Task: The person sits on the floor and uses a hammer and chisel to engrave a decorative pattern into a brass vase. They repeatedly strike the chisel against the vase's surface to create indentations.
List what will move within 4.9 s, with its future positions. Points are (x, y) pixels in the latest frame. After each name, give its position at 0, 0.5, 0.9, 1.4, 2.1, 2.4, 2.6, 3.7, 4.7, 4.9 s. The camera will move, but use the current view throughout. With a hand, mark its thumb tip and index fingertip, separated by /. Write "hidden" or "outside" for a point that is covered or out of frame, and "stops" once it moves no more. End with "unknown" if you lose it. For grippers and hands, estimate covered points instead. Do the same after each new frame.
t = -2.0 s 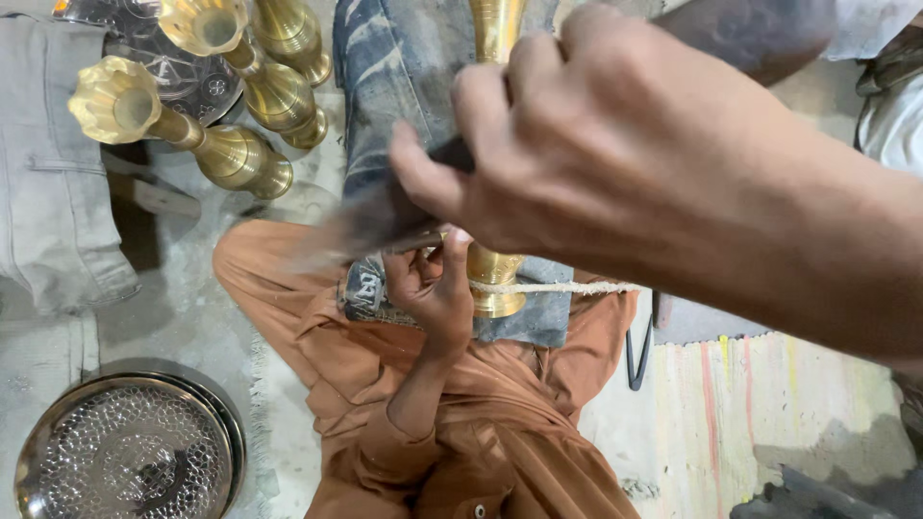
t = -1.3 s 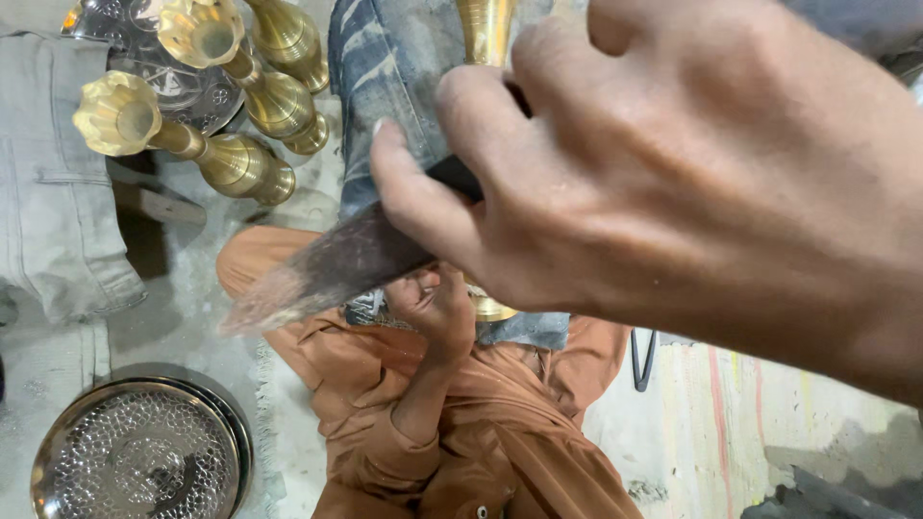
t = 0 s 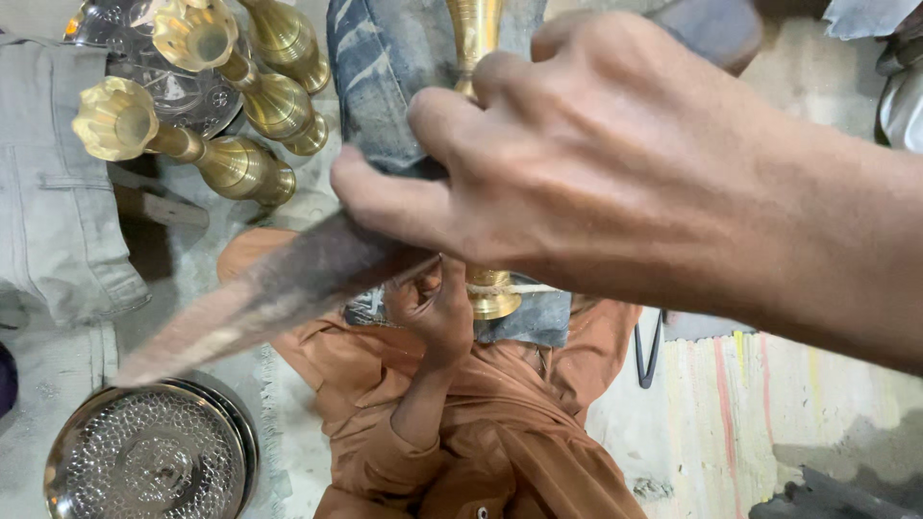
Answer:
dark tapered wooden mallet stick: (447, 187) (531, 160) (625, 119) (719, 111) (677, 47) (672, 80) (726, 75) (784, 213) (615, 269) (795, 264)
small metal chisel: (421, 270) (442, 242) (463, 216) (494, 175) (509, 171) (531, 169) (540, 171) (564, 223) (540, 235) (551, 240)
left hand: (452, 253)/(444, 263) (464, 245)/(453, 272) (450, 237)/(429, 232) (519, 190)/(495, 165) (532, 193)/(512, 149) (546, 187)/(536, 142) (552, 196)/(552, 148) (544, 235)/(589, 215) (532, 252)/(542, 240) (532, 253)/(573, 235)
right hand: (493, 166)/(412, 135) (566, 139)/(427, 106) (632, 87)/(532, 64) (796, 82)/(777, 15) (712, 130)/(730, 51) (693, 158)/(714, 76) (690, 175)/(729, 122) (656, 250)/(688, 247) (651, 281)/(674, 246) (661, 274)/(728, 249)

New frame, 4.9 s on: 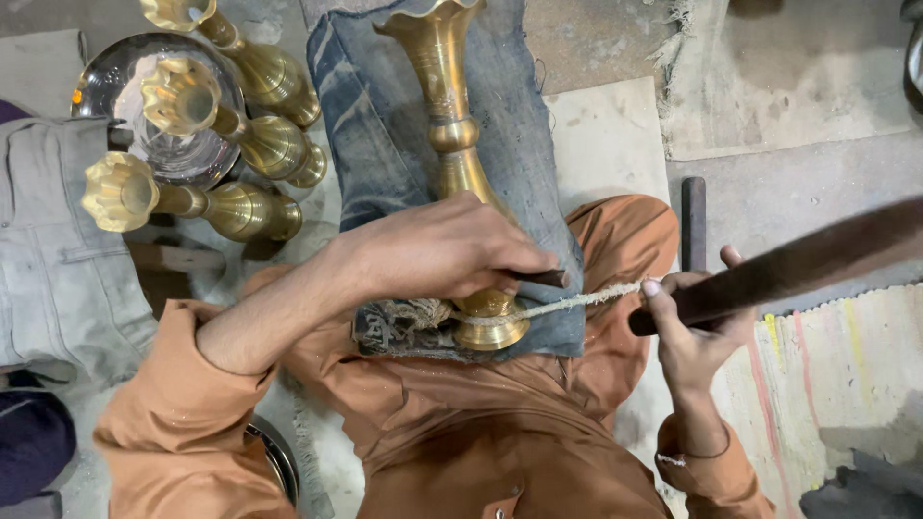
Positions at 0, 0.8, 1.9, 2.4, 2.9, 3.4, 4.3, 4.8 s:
dark tapered wooden mallet stick: (793, 270) (736, 275) (673, 137) (569, 154) (528, 170) (404, 248) (385, 243) (442, 262)
small metal chisel: (531, 277) (552, 257) (488, 225) (423, 236) (388, 280) (401, 317) hidden hidden
left hand: (512, 292)/(553, 271) (525, 281)/(585, 250) (483, 247)/(497, 191) (441, 245)/(420, 211) (422, 272)/(398, 266) (428, 285)/(400, 273) (440, 283)/(428, 294) (435, 287)/(401, 281)
right hand: (655, 286)/(723, 256) (678, 282)/(728, 279) (650, 225)/(682, 174) (666, 154)/(589, 82) (674, 121)/(528, 85) (485, 171)/(323, 150) (438, 204)/(290, 206) (501, 212)/(345, 202)

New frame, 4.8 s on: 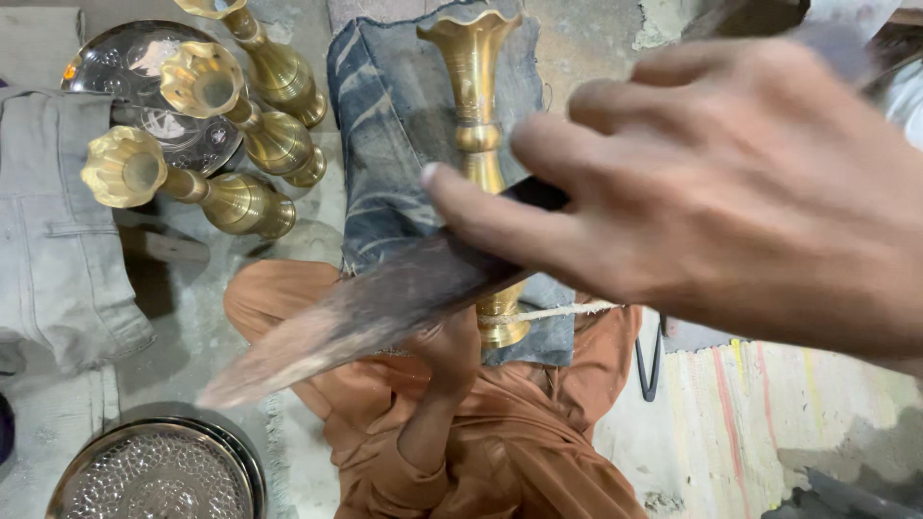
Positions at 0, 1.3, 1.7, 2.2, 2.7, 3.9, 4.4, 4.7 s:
dark tapered wooden mallet stick: (526, 223) (585, 201) (642, 177) (620, 134) (639, 173) (630, 164) (675, 175) (803, 182)
small metal chisel: hidden (468, 274) (487, 250) (513, 237) (521, 242) (532, 254) (535, 257) (524, 257)
left hand: (461, 278)/(427, 271) (500, 257)/(475, 253) (519, 248)/(496, 237) (531, 247)/(513, 225) (538, 248)/(525, 235) (549, 259)/(535, 247) stops
right hand: (582, 183)/(448, 163) (733, 190)/(647, 159) (701, 164)/(639, 115) (723, 197)/(696, 114) (728, 219)/(723, 135) (724, 232)/(744, 151) (720, 231)/(743, 168) (737, 212)/(743, 216)

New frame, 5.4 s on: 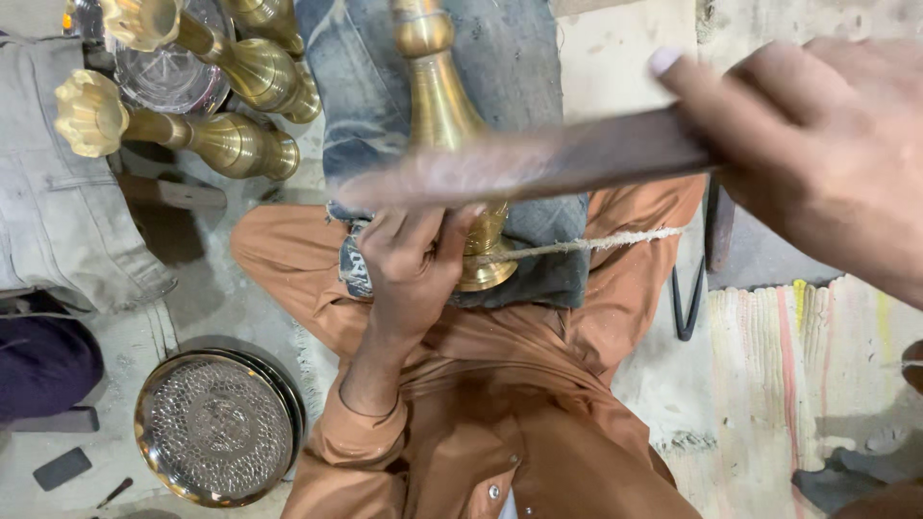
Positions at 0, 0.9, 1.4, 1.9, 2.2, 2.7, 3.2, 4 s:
dark tapered wooden mallet stick: (606, 151) (564, 143) (577, 59) (597, 160) (597, 151) (611, 101) (733, 24) (421, 84)
small metal chisel: hidden hidden (451, 204) (422, 212) (404, 217) (375, 224) (338, 204) (343, 191)
left hand: (474, 206)/(456, 213) (467, 198)/(455, 188) (475, 202)/(452, 187) (469, 209)/(455, 200) (483, 205)/(456, 218) (406, 214)/(372, 197) (388, 206)/(334, 167) (385, 180)/(354, 166)
right hand: (719, 151)/(688, 68) (683, 159)/(665, 39) (682, 147)/(682, 46) (719, 147)/(665, 68) (719, 172)/(693, 53) (720, 158)/(723, 44) (680, 182)/(706, 65) (635, 85)/(484, 28)

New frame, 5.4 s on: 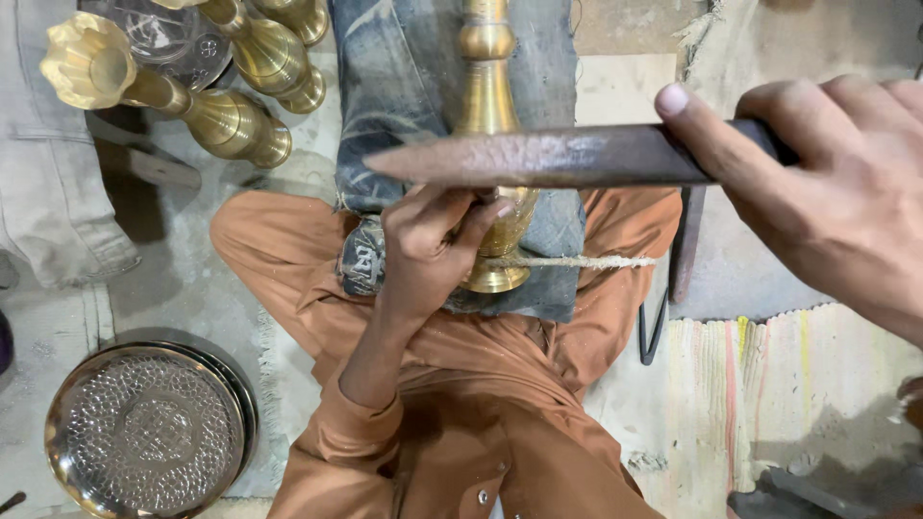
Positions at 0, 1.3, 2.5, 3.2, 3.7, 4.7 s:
dark tapered wooden mallet stick: (620, 156) (644, 152) (609, 132) (668, 44) (614, 156) (581, 97)
small metal chisel: (483, 195) (435, 194) (474, 184) (476, 202) (451, 150) (401, 45)
left hand: (504, 198)/(486, 189) (470, 188)/(447, 172) (497, 192)/(474, 181) (497, 210)/(485, 178) (492, 207)/(485, 185) (413, 12)/(402, 9)
right hand: (711, 169)/(674, 80) (764, 152)/(704, 88) (703, 156)/(679, 52) (647, 133)/outside (713, 169)/(655, 57) (522, 194)/(552, 136)

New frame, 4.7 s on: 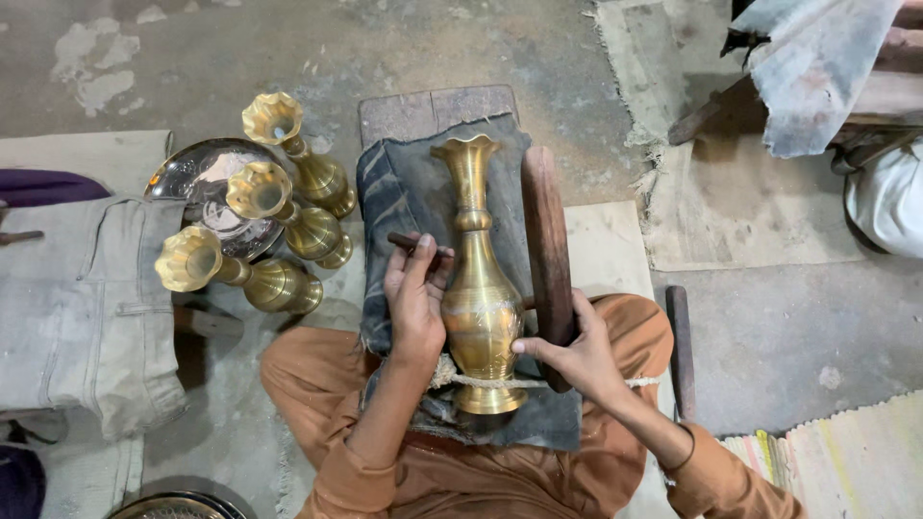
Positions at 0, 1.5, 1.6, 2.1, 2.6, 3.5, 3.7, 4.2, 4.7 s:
dark tapered wooden mallet stick: (549, 267) (551, 110) (530, 91) (508, 140) (565, 176) (569, 190) (524, 179) (544, 189) (512, 199)
small metal chisel: (418, 247) (466, 226) (466, 227) (470, 236) (471, 243) (481, 260) (483, 263) (481, 267) (484, 275)
engraved brass vase with fluted rim: (477, 274) (474, 237) stops
left hand: (426, 228)/(418, 224) (490, 236)/(470, 203) (487, 240)/(468, 210) (490, 242)/(470, 216) (492, 243)/(479, 232) (507, 260)/(484, 247) (504, 263)/(479, 250) (504, 264)/(483, 256) (506, 268)/(488, 263)
right hand: (515, 340)/(533, 294) (648, 163)/(613, 75) (640, 161)/(604, 75) (636, 179)/(580, 106) (648, 182)/(582, 119) (661, 191)/(598, 133) (671, 201)/(618, 131) (662, 186)/(621, 127) (668, 206)/(609, 165)

